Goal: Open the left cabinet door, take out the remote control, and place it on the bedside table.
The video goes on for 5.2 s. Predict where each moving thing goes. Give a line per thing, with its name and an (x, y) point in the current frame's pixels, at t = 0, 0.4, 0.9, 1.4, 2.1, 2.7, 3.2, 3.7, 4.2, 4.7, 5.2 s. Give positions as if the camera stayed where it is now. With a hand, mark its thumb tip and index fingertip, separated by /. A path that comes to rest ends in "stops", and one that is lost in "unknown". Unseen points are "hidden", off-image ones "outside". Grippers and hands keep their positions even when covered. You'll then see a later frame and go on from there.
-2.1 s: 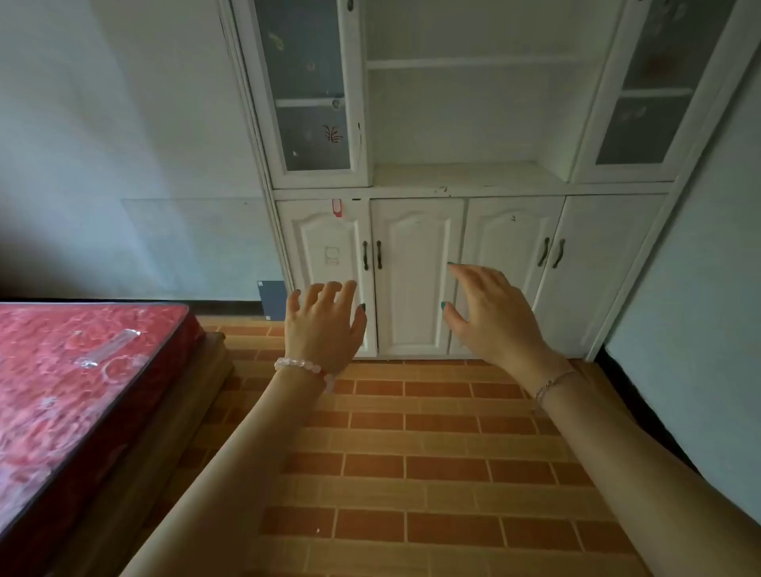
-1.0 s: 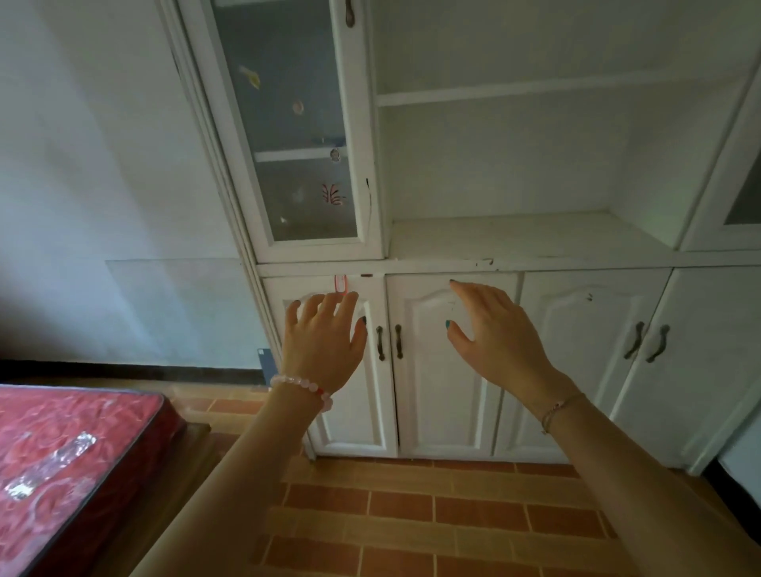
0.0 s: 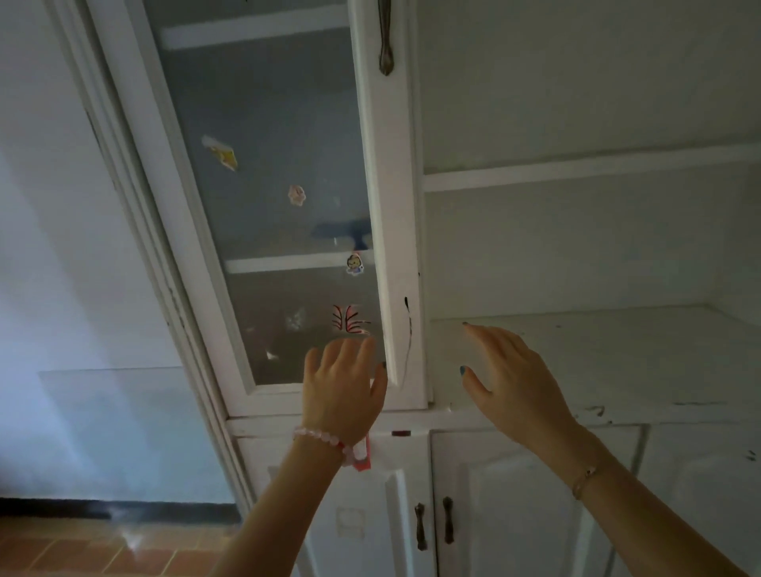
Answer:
white cabinet door with glass pane and stickers: (285, 190) (285, 190) (285, 190) (259, 20) (243, 42) (215, 125) (117, 159) (70, 154) (69, 175) (90, 338) (90, 338)
left hand: (381, 365)/(371, 359) (383, 260)/(374, 253) (395, 92)/(388, 62) (385, 12)/(399, 6) outside outside outside outside unknown
right hand: (466, 371)/(469, 330) (438, 278)/(442, 245) (458, 182)/(455, 146) (473, 164)/(466, 130) (470, 179)/(470, 132) (383, 230)/(393, 169) (260, 272)/(260, 210) (109, 272)/(104, 198) (177, 290)/(169, 227) (298, 293)/(299, 242) (375, 264)/(371, 233)

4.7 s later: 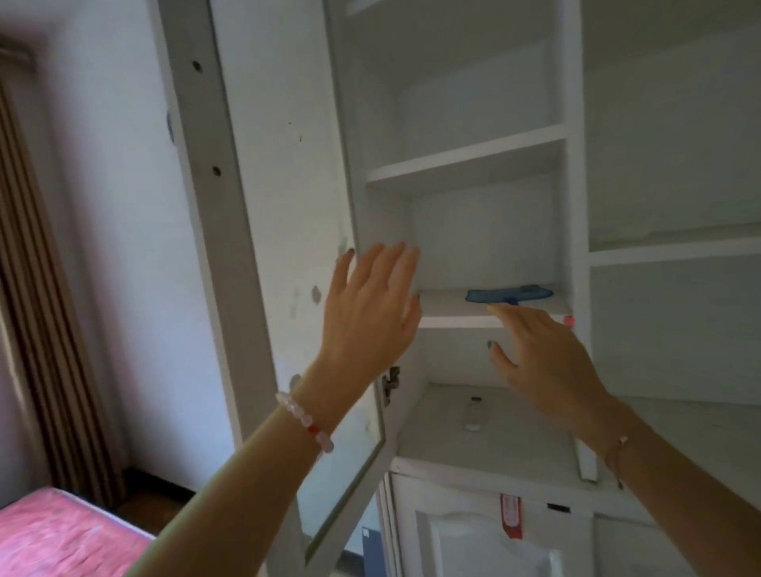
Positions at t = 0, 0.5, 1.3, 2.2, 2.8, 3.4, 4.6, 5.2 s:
white remote control: (474, 413) (474, 413) (474, 413) (474, 413) (473, 408) (477, 440) (498, 526) outside
left hand: (410, 292)/(405, 252) (491, 318)/(475, 292) (484, 409)/(471, 390) (448, 450)/(438, 425) (438, 433)/(430, 423) (449, 433)/(445, 420) (445, 486)/(467, 494) (472, 566)/(484, 561)
right hand: (494, 346)/(496, 308) (553, 329)/(547, 302) (544, 412)/(542, 384) (464, 414)/(483, 393) (471, 421)/(487, 405) (476, 459)/(486, 432) (499, 561)/(512, 513) outside/(549, 576)

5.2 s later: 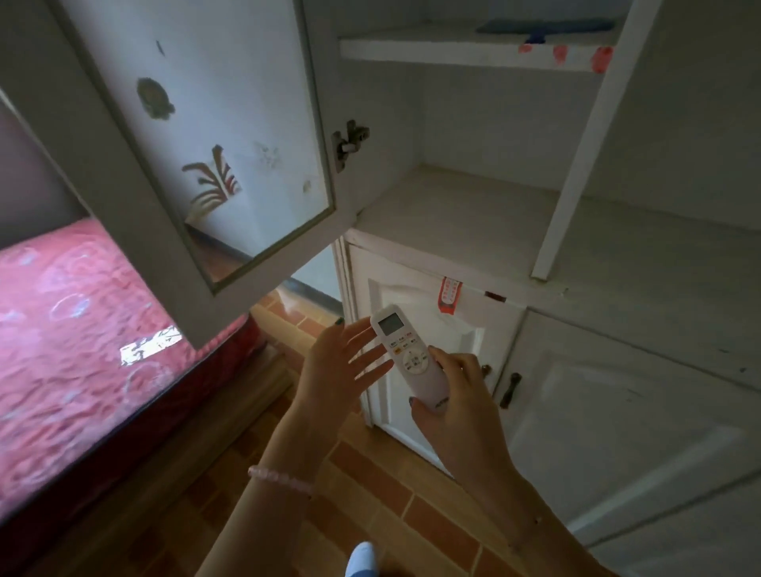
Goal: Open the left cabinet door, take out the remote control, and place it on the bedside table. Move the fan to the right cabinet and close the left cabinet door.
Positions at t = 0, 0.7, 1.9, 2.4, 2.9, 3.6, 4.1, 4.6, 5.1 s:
white remote control: (411, 357) outside hidden hidden hidden hidden hidden hidden hidden
left hand: (349, 324)/(375, 323) outside unknown
right hand: (405, 395)/(426, 344) outside unknown

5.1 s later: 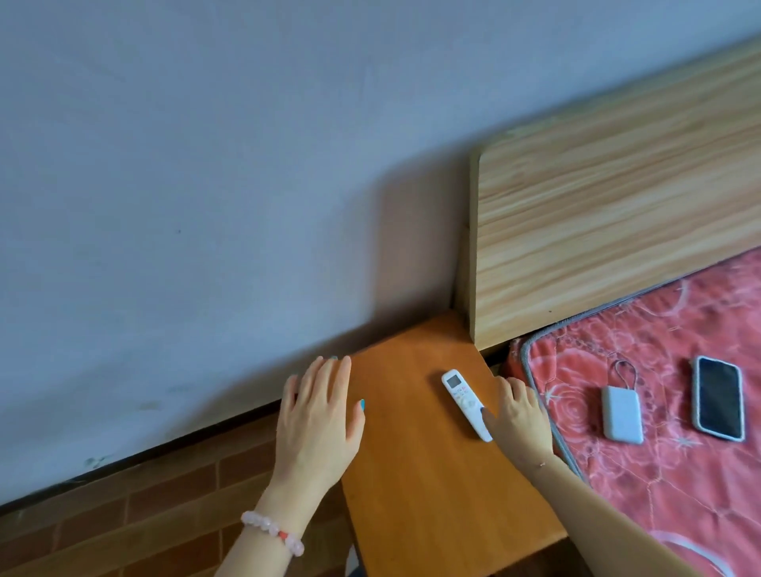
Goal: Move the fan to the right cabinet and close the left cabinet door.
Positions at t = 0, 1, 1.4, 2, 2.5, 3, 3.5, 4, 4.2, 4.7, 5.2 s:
left hand: (357, 407)/(342, 371) outside unknown

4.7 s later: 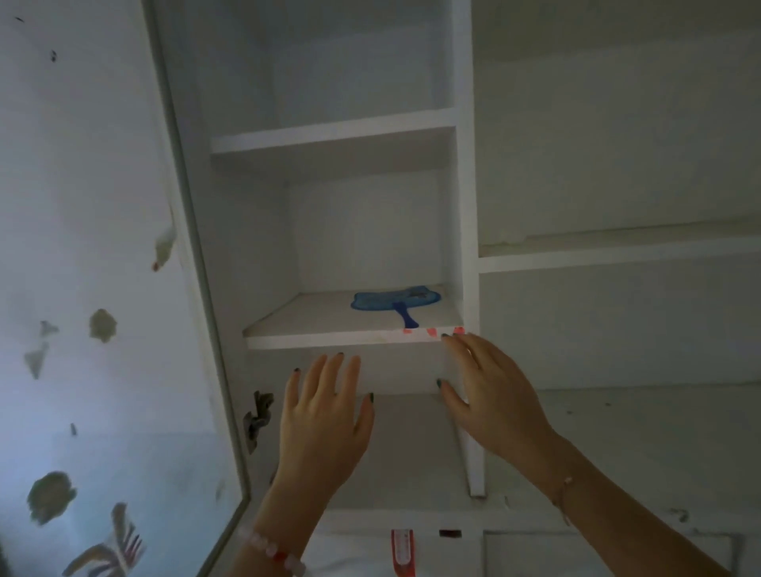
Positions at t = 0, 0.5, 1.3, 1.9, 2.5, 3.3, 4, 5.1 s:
blue cat-shaped hand fan: (397, 301) (397, 301) (397, 311) (397, 342) (403, 369) (515, 550) outside outside
left hand: (365, 401)/(350, 371) (334, 390)/(325, 369) (365, 386)/(362, 364) (362, 358)/(371, 352) (368, 408)/(374, 396) outside/(480, 569) outside outside
right hand: (443, 375)/(448, 340) (410, 341)/(408, 317) (419, 348)/(418, 340) (469, 452)/(465, 423) (493, 543)/(477, 475) outside outside outside

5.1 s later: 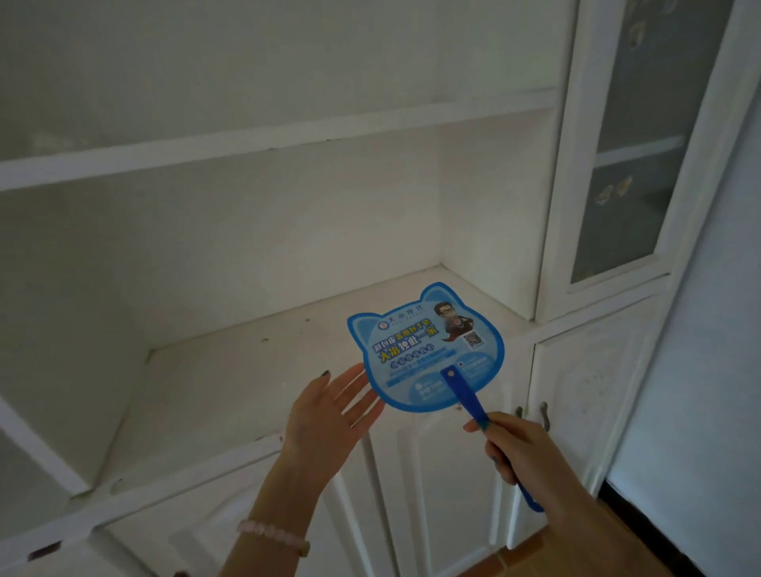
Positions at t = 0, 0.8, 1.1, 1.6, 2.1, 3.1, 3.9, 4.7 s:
blue cat-shaped hand fan: (429, 352) (431, 286) (422, 286) (422, 286) (428, 288) (428, 288) hidden hidden
left hand: (339, 374)/(372, 368) (343, 292)/(358, 288) (325, 301)/(342, 296) (313, 305)/(330, 300) (331, 305)/(331, 292) (224, 455)/(192, 412) unknown
right hand: (483, 424)/(464, 430) (451, 308)/(449, 319) (449, 304)/(446, 304) (444, 301)/(451, 296) (431, 292)/(436, 278) (357, 365)/(357, 319) unknown

